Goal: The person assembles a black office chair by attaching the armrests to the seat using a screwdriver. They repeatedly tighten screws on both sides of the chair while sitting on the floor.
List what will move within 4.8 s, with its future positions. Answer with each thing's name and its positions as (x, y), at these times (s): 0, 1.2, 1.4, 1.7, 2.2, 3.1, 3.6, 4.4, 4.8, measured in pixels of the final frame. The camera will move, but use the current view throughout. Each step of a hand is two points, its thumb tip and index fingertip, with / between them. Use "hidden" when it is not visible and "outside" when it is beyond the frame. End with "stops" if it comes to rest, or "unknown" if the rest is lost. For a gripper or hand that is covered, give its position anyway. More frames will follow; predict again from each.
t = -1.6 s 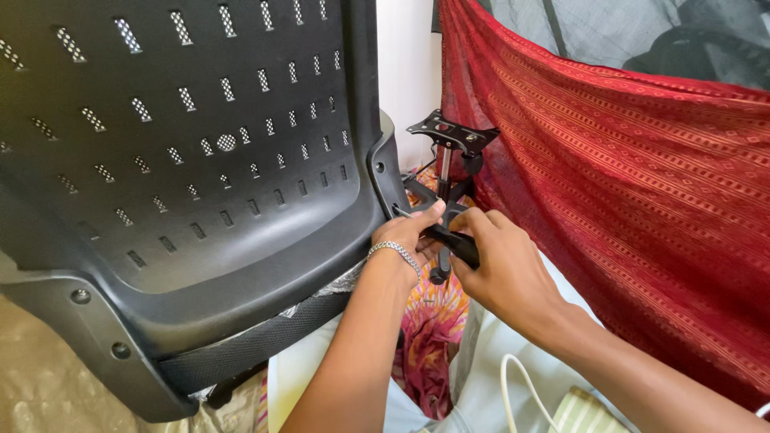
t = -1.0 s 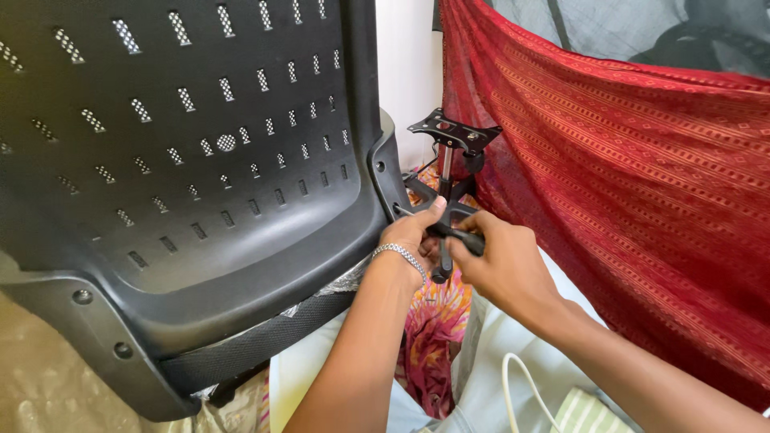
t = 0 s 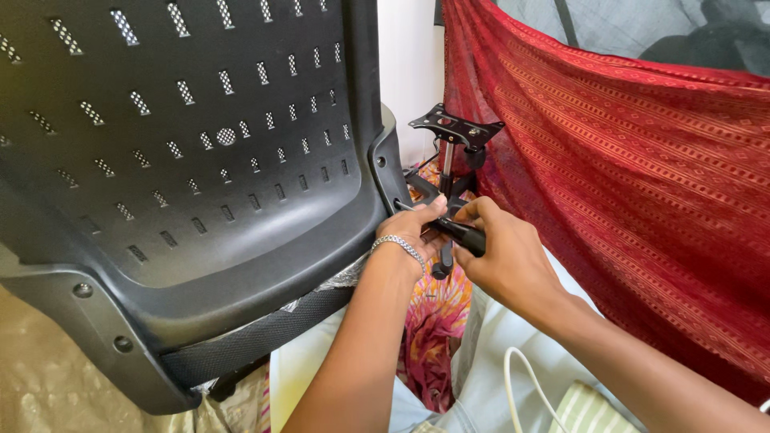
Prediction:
black office chair: (206, 224) (206, 224) (206, 224) (206, 224) (221, 227) (223, 188) (228, 164) (215, 173) (211, 181)
black-handled screwdriver: (448, 227) (446, 223) (449, 226) (449, 226) (456, 235) (449, 244) (448, 243) (440, 248) (442, 248)
left hand: (439, 204)/(428, 206) (433, 192)/(439, 212) (442, 208)/(450, 202) (443, 202)/(445, 210) (412, 209)/(421, 161) (375, 230)/(415, 194) (396, 230)/(404, 143) (377, 216)/(384, 163) (375, 222)/(385, 163)
right hand: (453, 247)/(466, 213) (462, 228)/(470, 236) (462, 217)/(471, 247) (460, 252)/(458, 218) (478, 258)/(455, 218) (451, 252)/(444, 253) (458, 259)/(454, 230) (430, 246)/(439, 232) (445, 246)/(441, 259)

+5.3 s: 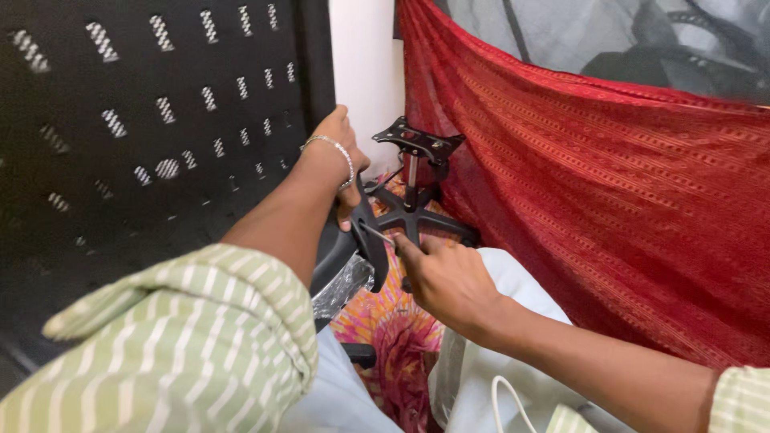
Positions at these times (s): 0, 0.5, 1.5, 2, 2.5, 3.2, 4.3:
right hand: (404, 278)/(398, 233) (407, 254)/(402, 258) (405, 255)/(425, 266) (403, 244)/(408, 262) (415, 236)/(401, 256) (399, 255)/(411, 260) (375, 265)/(397, 274)

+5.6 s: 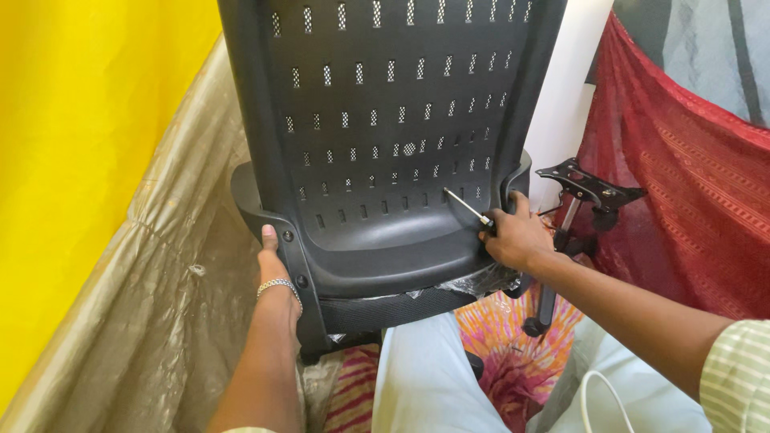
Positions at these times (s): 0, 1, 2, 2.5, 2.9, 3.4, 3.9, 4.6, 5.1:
black office chair: (397, 204) (407, 219) (414, 208) (426, 201) (448, 180) (434, 184) (431, 180) (423, 175) (409, 177)
black-handled screwdriver: (485, 220) (478, 247) (468, 248) (490, 242) (573, 216) (476, 228) (515, 222) (463, 294) (487, 269)
left hand: (267, 226)/(288, 244) (305, 224)/(272, 205) (376, 233)/(337, 240) (459, 229)/(425, 234) (535, 245)/(510, 215) (459, 263)/(448, 294) (554, 259)/(517, 243) (418, 300)/(411, 255) (450, 318)/(449, 269)
right hand: (481, 236)/(484, 213) (479, 258)/(480, 229) (458, 260)/(474, 238) (476, 254)/(483, 259) (555, 213)/(557, 219) (462, 228)/(474, 235) (512, 232)/(514, 217) (465, 305)/(457, 268) (495, 285)/(495, 270)

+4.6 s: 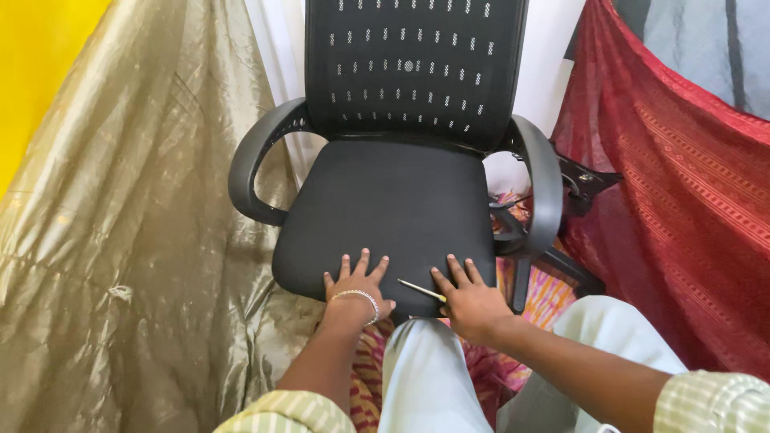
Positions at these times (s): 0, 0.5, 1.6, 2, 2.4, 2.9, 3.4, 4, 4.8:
black office chair: (397, 168) (382, 170) (390, 182) (392, 179) (381, 164) (363, 155) (344, 154) (333, 35) outside
black-handled screwdriver: (440, 298) (467, 269) (453, 287) (451, 295) (442, 260) (399, 233) (388, 226) (438, 96) outside
left hand: (392, 307)/(385, 256) (427, 326)/(426, 271) (389, 355)/(395, 278) (384, 355)/(396, 279) (381, 311)/(383, 245) (342, 268)/(354, 217) (345, 268)/(339, 210) (406, 128)/(394, 126) outside
right hand: (443, 310)/(434, 269) (475, 288)/(475, 271) (456, 303)/(441, 274) (448, 307)/(439, 276) (430, 271)/(424, 241) (392, 261)/(389, 220) (385, 249)/(377, 210) (439, 111)/(438, 120) outside

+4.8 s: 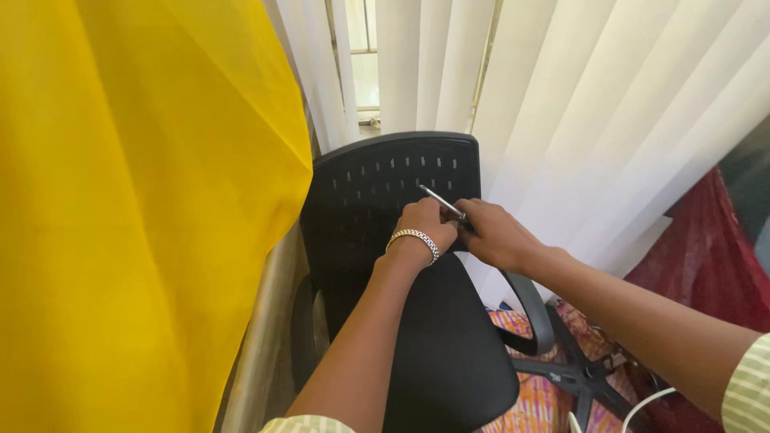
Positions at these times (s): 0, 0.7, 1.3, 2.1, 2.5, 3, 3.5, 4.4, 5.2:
black office chair: (415, 295) (407, 228) (413, 238) (435, 270) (455, 265) (439, 243) (442, 283) (446, 361) (436, 401)
black-handled screwdriver: (461, 216) (430, 145) (435, 149) (490, 169) (522, 157) (524, 178) (552, 232) (518, 293) (500, 321)
left hand: (455, 224)/(450, 218) (405, 173)/(388, 135) (405, 173)/(392, 136) (449, 191)/(440, 146) (480, 185)/(465, 143) (515, 187)/(497, 157) (535, 233)/(516, 185) (494, 355)/(445, 319) (472, 367)/(416, 358)
right hand: (459, 229)/(455, 218) (428, 156)/(410, 135) (429, 161)/(417, 141) (479, 183)/(464, 152) (508, 170)/(496, 155) (518, 199)/(528, 176) (540, 245)/(538, 223) (508, 335)/(506, 284) (485, 368)/(496, 318)

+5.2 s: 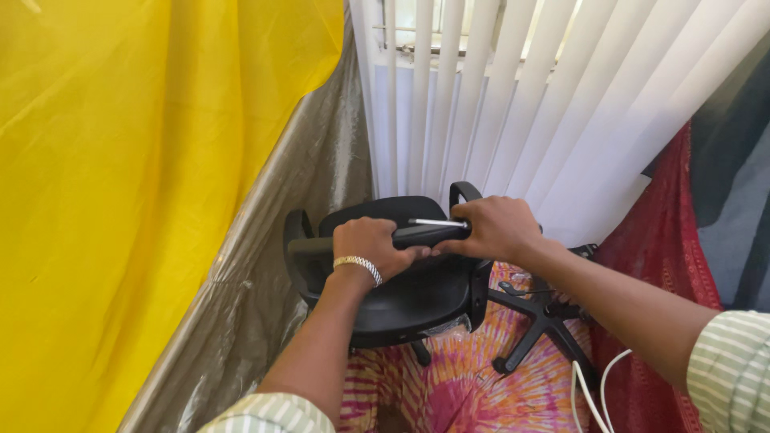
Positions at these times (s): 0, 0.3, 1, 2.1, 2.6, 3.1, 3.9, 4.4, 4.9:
black office chair: (397, 277) (395, 275) (398, 279) (392, 278) (385, 265) (366, 239) (407, 259) (420, 255) (405, 250)
black-handled screwdriver: (460, 225) (462, 218) (454, 230) (459, 219) (461, 214) (533, 223) (520, 242) (499, 256) (502, 290)
left hand: (428, 253)/(389, 243) (401, 254)/(352, 231) (394, 260)/(346, 236) (398, 252)/(356, 240) (399, 242)/(360, 224) (493, 215)/(471, 206) (415, 201)/(380, 231) (421, 272)/(397, 249) (391, 252)/(378, 234)
right hand: (436, 254)/(460, 225) (437, 250)/(462, 224) (425, 244)/(460, 226) (432, 237)/(466, 219) (434, 230)/(463, 209) (546, 215)/(528, 221) (510, 240)/(518, 262) (482, 262)/(467, 269) (481, 296)/(474, 309)

